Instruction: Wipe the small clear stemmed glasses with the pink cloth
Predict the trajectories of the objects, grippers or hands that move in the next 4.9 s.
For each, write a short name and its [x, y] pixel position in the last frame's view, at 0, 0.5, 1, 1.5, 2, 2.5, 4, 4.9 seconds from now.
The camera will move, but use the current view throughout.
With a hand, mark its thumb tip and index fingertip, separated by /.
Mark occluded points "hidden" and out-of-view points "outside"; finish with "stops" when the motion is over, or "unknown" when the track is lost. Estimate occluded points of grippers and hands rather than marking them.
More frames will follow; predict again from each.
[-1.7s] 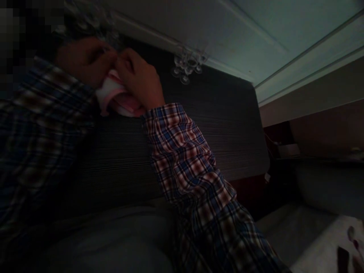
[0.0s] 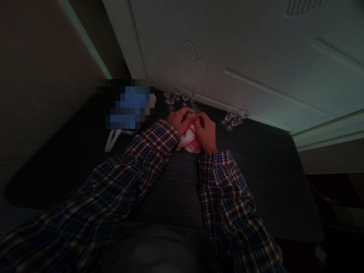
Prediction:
pink and white cloth: [189, 138] [197, 131] [193, 136] stops
right hand: [196, 120]/[194, 121] [210, 116]/[206, 117] [203, 117]/[199, 118] [203, 117]/[198, 119] [201, 117]/[197, 119] stops

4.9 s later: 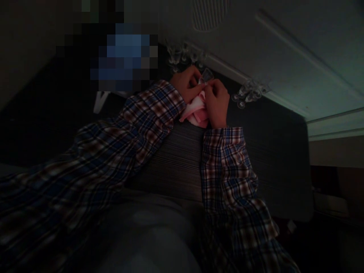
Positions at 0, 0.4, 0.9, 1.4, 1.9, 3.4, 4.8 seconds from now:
right hand: [209, 84]/[206, 89] [209, 82]/[206, 89] [209, 87]/[206, 93] [218, 85]/[212, 88] [219, 84]/[211, 87] [215, 85]/[210, 87] [215, 85]/[208, 87]

